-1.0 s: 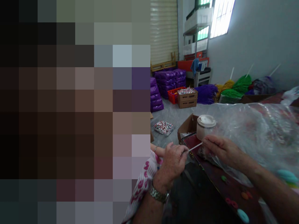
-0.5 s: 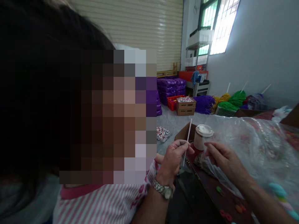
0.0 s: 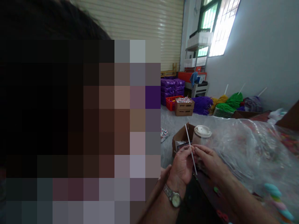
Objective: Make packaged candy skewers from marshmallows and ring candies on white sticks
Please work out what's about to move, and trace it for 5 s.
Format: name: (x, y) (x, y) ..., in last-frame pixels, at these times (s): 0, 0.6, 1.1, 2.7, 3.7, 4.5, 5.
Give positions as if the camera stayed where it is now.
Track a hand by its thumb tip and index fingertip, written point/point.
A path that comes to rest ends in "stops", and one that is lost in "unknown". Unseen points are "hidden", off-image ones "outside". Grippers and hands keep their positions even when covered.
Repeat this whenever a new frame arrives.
bare white stick: (192, 151) (193, 154) (186, 154) (186, 152) (178, 156) (166, 144) hidden
left hand: (193, 149)/(192, 148) (194, 154)/(194, 159) (187, 150)/(189, 151) (184, 150)/(187, 148) (166, 156)/(170, 153) (167, 146)/(168, 148) outside
right hand: (193, 149)/(190, 149) (192, 153)/(188, 154) (192, 152)/(187, 149) (209, 162)/(208, 173) outside outside outside

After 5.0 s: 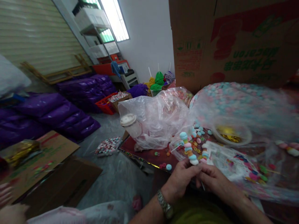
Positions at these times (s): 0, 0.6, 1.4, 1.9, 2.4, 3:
pastel marshmallow candy skewer: (191, 156) (206, 146) (208, 149) (211, 140) stops
printed clear candy wrapper: (231, 164) (231, 164) (231, 164) (235, 162) (234, 163) (241, 156)
left hand: (204, 168)/(205, 168) (217, 153)/(216, 157) (204, 166)/(201, 163) (230, 163)/(231, 162) (228, 157)/(223, 152) (235, 164)/(234, 155)
right hand: (193, 170)/(198, 185) (207, 167)/(208, 178) (256, 164)/(256, 170) (232, 162)/(235, 152) (244, 169)/(247, 158) (246, 162)/(243, 168)

